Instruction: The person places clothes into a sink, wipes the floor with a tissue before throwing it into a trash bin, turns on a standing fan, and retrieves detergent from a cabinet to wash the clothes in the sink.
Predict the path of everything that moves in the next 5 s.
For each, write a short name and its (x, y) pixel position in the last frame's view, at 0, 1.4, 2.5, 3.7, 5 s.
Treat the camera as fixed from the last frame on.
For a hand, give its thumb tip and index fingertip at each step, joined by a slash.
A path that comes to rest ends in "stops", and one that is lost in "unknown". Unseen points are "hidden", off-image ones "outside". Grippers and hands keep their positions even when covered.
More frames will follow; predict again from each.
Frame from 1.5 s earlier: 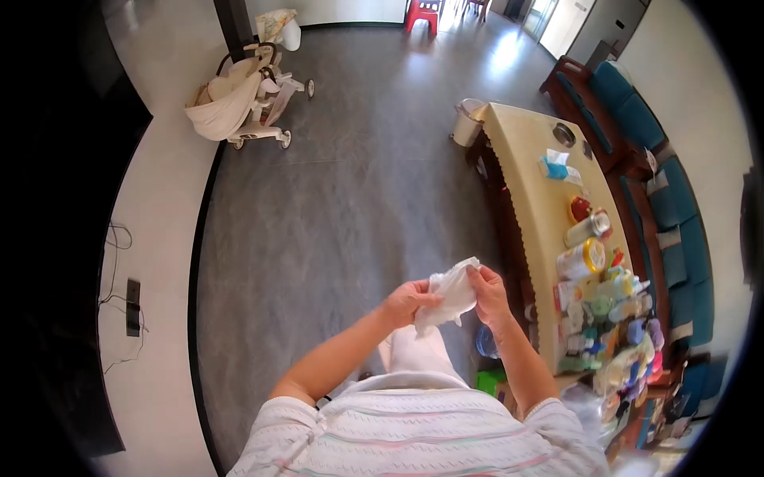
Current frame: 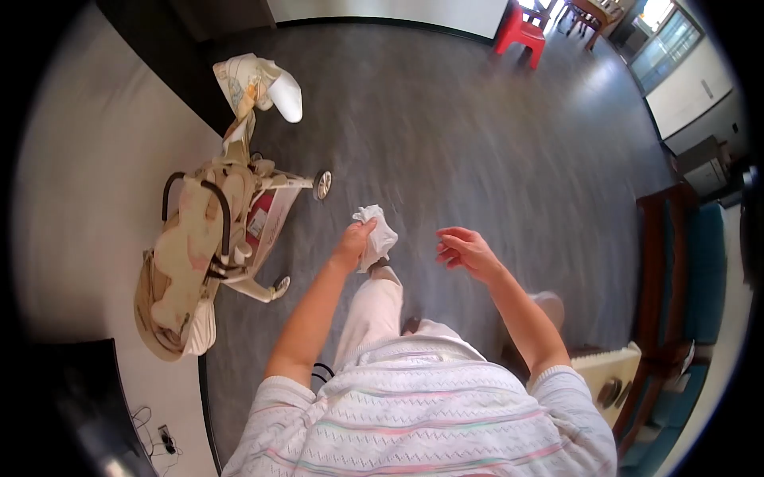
white tissue: (377, 236) (365, 29) (361, 69) (400, 52) (398, 62)
left hand: (373, 218)/(382, 224) (364, 24)/(366, 30) (362, 67)/(360, 72) (405, 54)/(404, 56) (396, 62)/(396, 62)
right hand: (447, 237)/(439, 237) (455, 19)/(454, 23) (421, 37)/(420, 40) (428, 31)/(428, 32) (423, 31)/(423, 33)

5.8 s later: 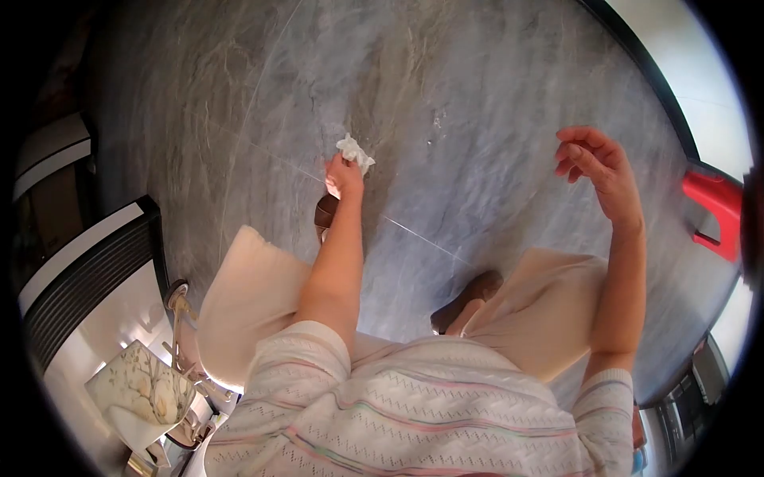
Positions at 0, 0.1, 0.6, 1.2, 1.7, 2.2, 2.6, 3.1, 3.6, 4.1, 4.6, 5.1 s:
white tissue: (355, 154) (372, 155) (447, 113) (454, 122) (427, 89) (475, 58) (481, 121) (452, 114) (374, 167) (475, 110) (475, 130) (344, 72)
left hand: (353, 157)/(345, 154) (371, 159)/(364, 154) (439, 115)/(441, 102) (450, 130)/(451, 126) (420, 81)/(422, 76) (475, 70)/(475, 66) (477, 130)/(479, 127) (444, 121)/(448, 117) (378, 165)/(371, 160) (484, 129)/(483, 121) (466, 142)/(469, 139) (346, 75)/(341, 69)
right hand: (573, 146)/(562, 138) (578, 149)/(568, 141) (607, 170)/(598, 160) (603, 166)/(593, 157) (609, 180)/(603, 170) (629, 205)/(623, 195) (622, 188)/(616, 178) (608, 169)/(600, 161) (580, 148)/(571, 142) (612, 178)/(604, 170) (599, 165)/(590, 158) (597, 165)/(589, 158)

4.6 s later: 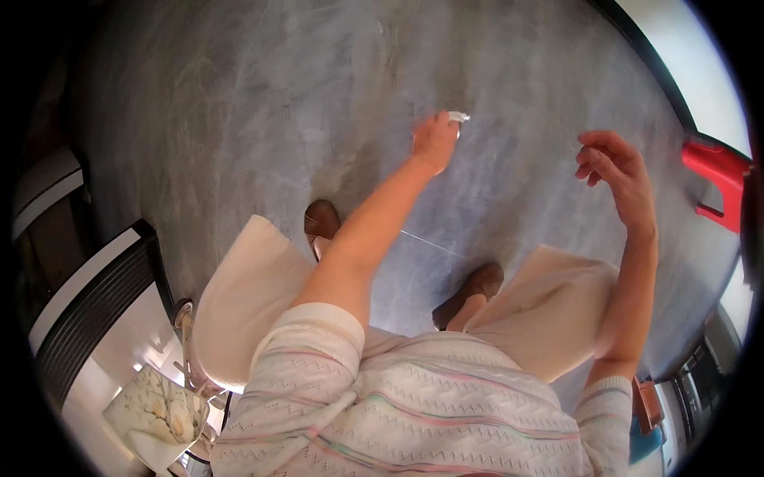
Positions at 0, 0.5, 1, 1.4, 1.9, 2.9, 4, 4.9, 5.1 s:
white tissue: (457, 120) (316, 75) (468, 114) (442, 137) (440, 130) (339, 111) (507, 234) (491, 174) (513, 165)
left hand: (449, 135)/(452, 130) (318, 79)/(313, 73) (456, 119)/(455, 118) (438, 139)/(440, 135) (433, 140)/(436, 132) (341, 114)/(334, 109) (497, 245)/(497, 241) (485, 165)/(493, 157) (506, 158)/(517, 150)
right hand: (592, 151)/(581, 142) (589, 151)/(580, 142) (596, 158)/(587, 149) (590, 153)/(580, 144) (587, 150)/(577, 141) (582, 141)/(572, 135) (636, 202)/(627, 188) (622, 197)/(613, 184) (626, 200)/(618, 187)

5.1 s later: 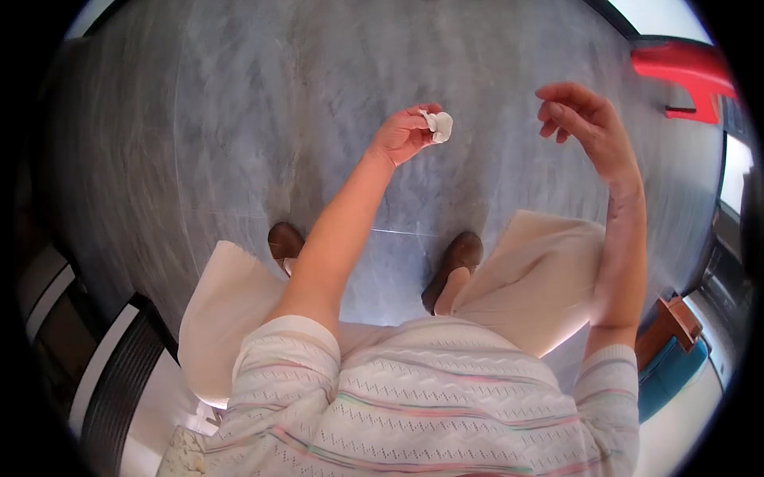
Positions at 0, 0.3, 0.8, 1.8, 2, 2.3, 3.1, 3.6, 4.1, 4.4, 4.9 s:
white tissue: (438, 125) (451, 126) (515, 185) (422, 143) (400, 97) (432, 130) (376, 163) (532, 162) (635, 405) (598, 447) (597, 450)
left hand: (429, 121)/(437, 110) (451, 126)/(459, 116) (508, 187)/(510, 187) (409, 147)/(412, 146) (393, 110)/(398, 107) (418, 137)/(422, 135) (353, 152)/(379, 148) (555, 126)/(554, 148) (644, 398)/(636, 399) (606, 444)/(601, 441) (602, 449)/(598, 448)
right hand: (548, 105)/(537, 97) (540, 135)/(531, 123) (580, 161)/(572, 146) (449, 93)/(442, 86) (426, 102)/(422, 94) (417, 121)/(417, 111) (413, 296)/(406, 291) (574, 432)/(564, 426) outside outside outside

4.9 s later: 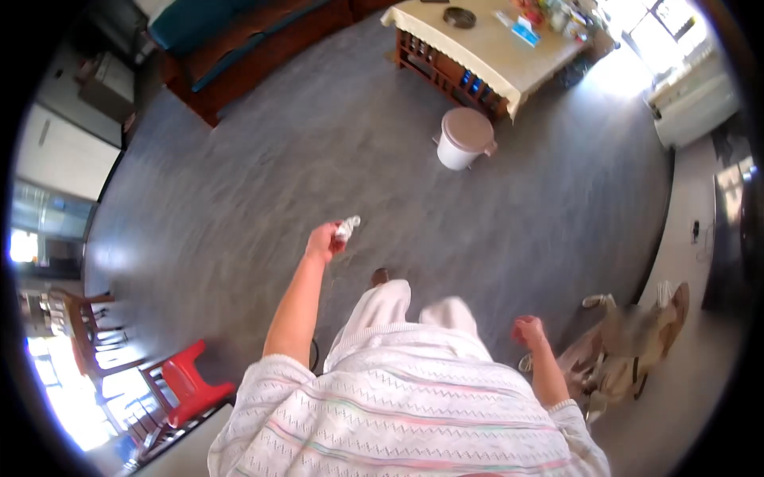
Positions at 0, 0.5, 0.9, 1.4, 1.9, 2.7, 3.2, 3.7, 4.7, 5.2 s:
white tissue: (346, 228) (406, 123) (433, 92) (446, 79) (474, 96) hidden hidden hidden hidden hidden
left hand: (337, 226)/(343, 221) (400, 121)/(403, 120) (428, 89)/(429, 89) (445, 76)/(446, 78) (465, 94)/(463, 98) (519, 110)/(520, 112) (579, 107)/(578, 109) (629, 113)/(629, 116) (643, 78)/(642, 80) (629, 54)/(628, 55)
right hand: (517, 323)/(514, 321) (528, 263)/(525, 265) (535, 173)/(532, 176) (531, 171)/(527, 175) (526, 152)/(523, 159) (580, 226)/(577, 228) (628, 181)/(626, 182) (656, 189)/(655, 188) (669, 128)/(669, 128) (657, 82)/(656, 82)

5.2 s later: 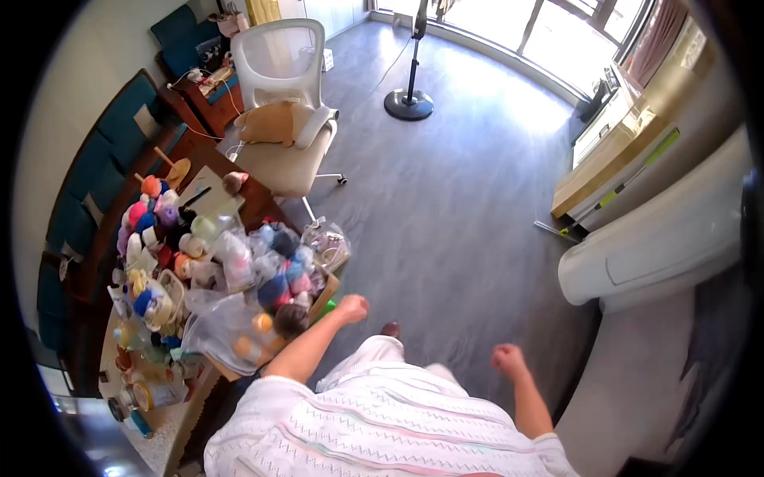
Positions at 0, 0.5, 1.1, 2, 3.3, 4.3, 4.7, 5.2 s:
black standing fan: (417, 48) (417, 48) (417, 48) (422, 11) (395, 4) (399, 13) hidden hidden
left hand: (363, 313)/(367, 309) (424, 178)/(426, 178) (403, 82)/(405, 83) (421, 12)/(412, 6) (396, 7)/(394, 3) (440, 46)/(437, 47) (495, 50)/(495, 51) (566, 70)/(569, 73)
right hand: (497, 353)/(494, 351) (540, 257)/(539, 262) (502, 130)/(500, 133) (474, 62)/(473, 64) (467, 59)/(467, 62) (523, 73)/(523, 77) (548, 71)/(548, 74) (598, 99)/(598, 102)

